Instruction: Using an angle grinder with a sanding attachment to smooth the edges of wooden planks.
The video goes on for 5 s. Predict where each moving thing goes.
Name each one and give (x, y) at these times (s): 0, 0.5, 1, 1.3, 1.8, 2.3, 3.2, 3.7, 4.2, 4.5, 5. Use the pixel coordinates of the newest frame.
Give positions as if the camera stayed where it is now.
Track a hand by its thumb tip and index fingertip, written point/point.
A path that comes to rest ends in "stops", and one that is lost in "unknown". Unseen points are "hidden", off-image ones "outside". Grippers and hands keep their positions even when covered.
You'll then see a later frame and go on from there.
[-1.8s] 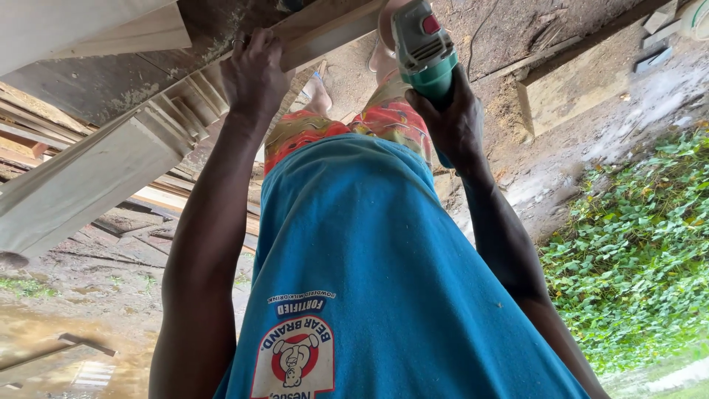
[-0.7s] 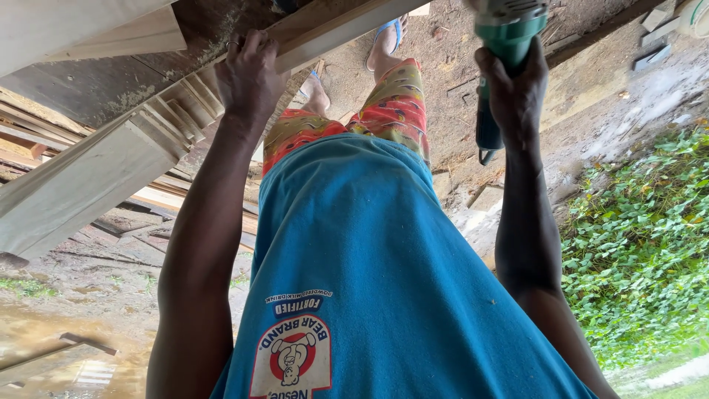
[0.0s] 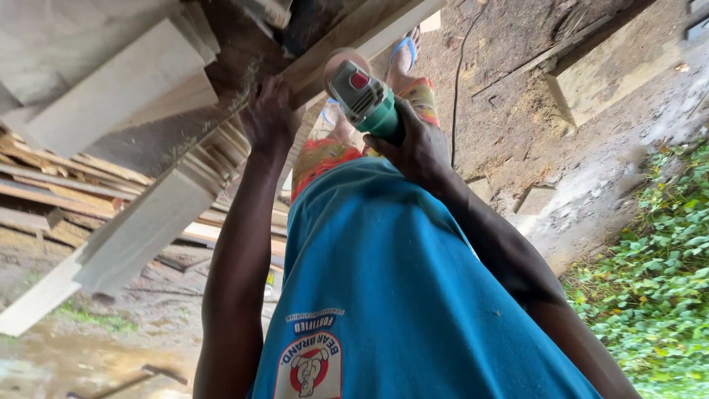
left hand: (295, 96)/(286, 94) (299, 100)/(288, 95) (294, 100)/(288, 97) (300, 103)/(286, 88) (299, 105)/(284, 87) (292, 97)/(288, 98) (336, 126)/(295, 75) (304, 135)/(287, 83) (290, 120)/(298, 87) (285, 107)/(279, 87) (281, 110)/(283, 95)
right hand: (367, 139)/(388, 100) (406, 112)/(431, 80) (434, 95)/(465, 73) (453, 82)/(472, 62) (501, 52)/(521, 39) (384, 137)/(404, 97) (511, 107)/(525, 111) (484, 135)/(498, 139) (423, 151)/(445, 136) (373, 152)/(393, 127) (357, 153)/(375, 114)

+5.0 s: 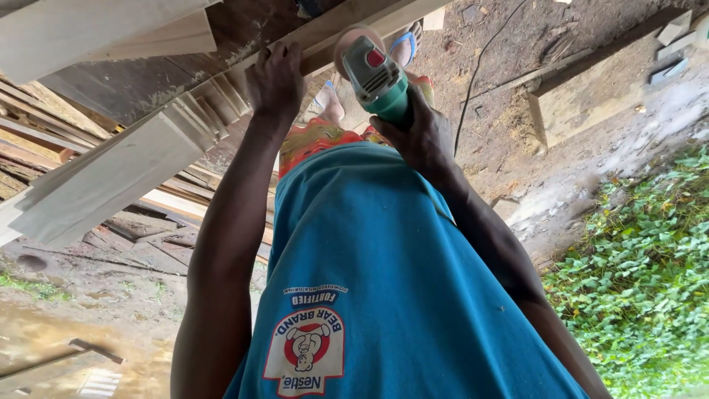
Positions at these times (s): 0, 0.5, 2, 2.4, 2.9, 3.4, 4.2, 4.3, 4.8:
left hand: (289, 71)/(294, 55) (285, 75)/(294, 51) (285, 74)/(295, 51) (293, 71)/(293, 64) (298, 69)/(291, 65) (309, 76)/(294, 50) (311, 74)/(302, 61) (306, 74)/(299, 63) (301, 72)/(297, 65)
right hand: (373, 124)/(397, 88) (407, 106)/(430, 88) (390, 121)/(414, 85) (404, 115)/(428, 76) (440, 95)/(469, 65) (485, 73)/(507, 56) (401, 122)/(426, 84) (396, 122)/(422, 84) (437, 85)/(466, 71)

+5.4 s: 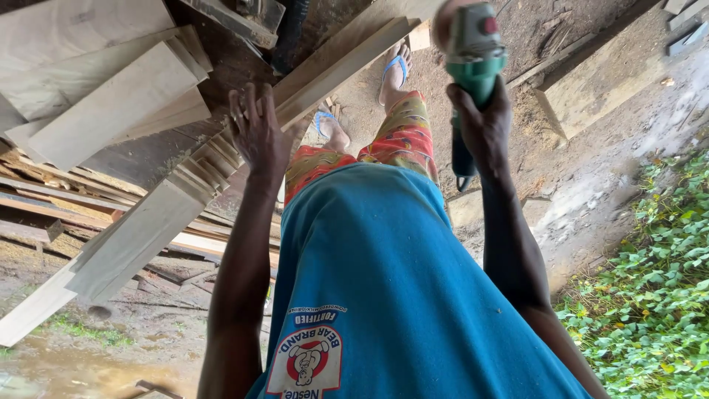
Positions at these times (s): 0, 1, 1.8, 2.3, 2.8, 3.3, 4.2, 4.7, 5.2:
left hand: (307, 123)/(267, 88) (333, 88)/(317, 81) (284, 113)/(269, 101) (283, 115)/(268, 101) (261, 105)/(266, 97) (283, 114)/(266, 98) (265, 101)/(270, 105) (287, 113)/(265, 101) (326, 158)/(289, 107)
right hand: (452, 91)/(466, 84) (482, 156)/(492, 147) (346, 157)/(364, 116) (355, 145)/(378, 126) (386, 122)/(406, 106) (434, 91)/(449, 78) (392, 122)/(415, 97) (431, 93)/(452, 80) (475, 111)/(491, 111)

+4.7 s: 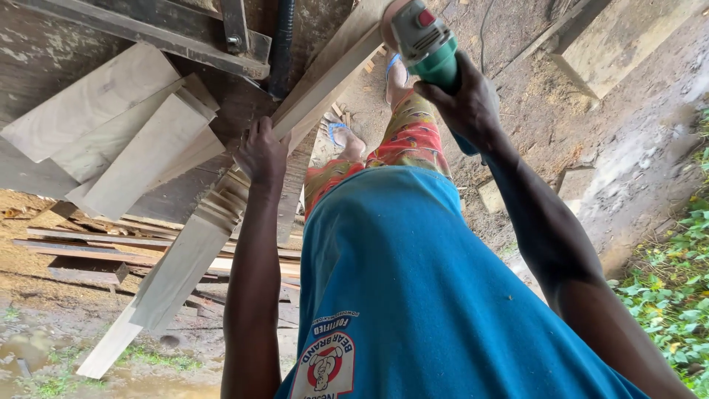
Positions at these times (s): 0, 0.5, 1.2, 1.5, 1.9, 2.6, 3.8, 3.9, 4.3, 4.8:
left hand: (292, 133)/(270, 126) (332, 168)/(290, 128) (305, 168)/(302, 142) (276, 145)/(280, 119) (290, 139)/(272, 122) (271, 142)/(271, 128) (289, 144)/(270, 124) (290, 142)/(270, 123) (274, 145)/(272, 126) (283, 140)/(272, 133)
right hand: (418, 87)/(438, 69) (466, 95)/(485, 91) (449, 128)/(467, 125) (394, 153)/(418, 132) (344, 165)/(355, 122) (355, 143)/(374, 118) (410, 85)/(425, 70) (407, 91)/(421, 75) (348, 164)/(358, 123) (358, 146)/(375, 108)

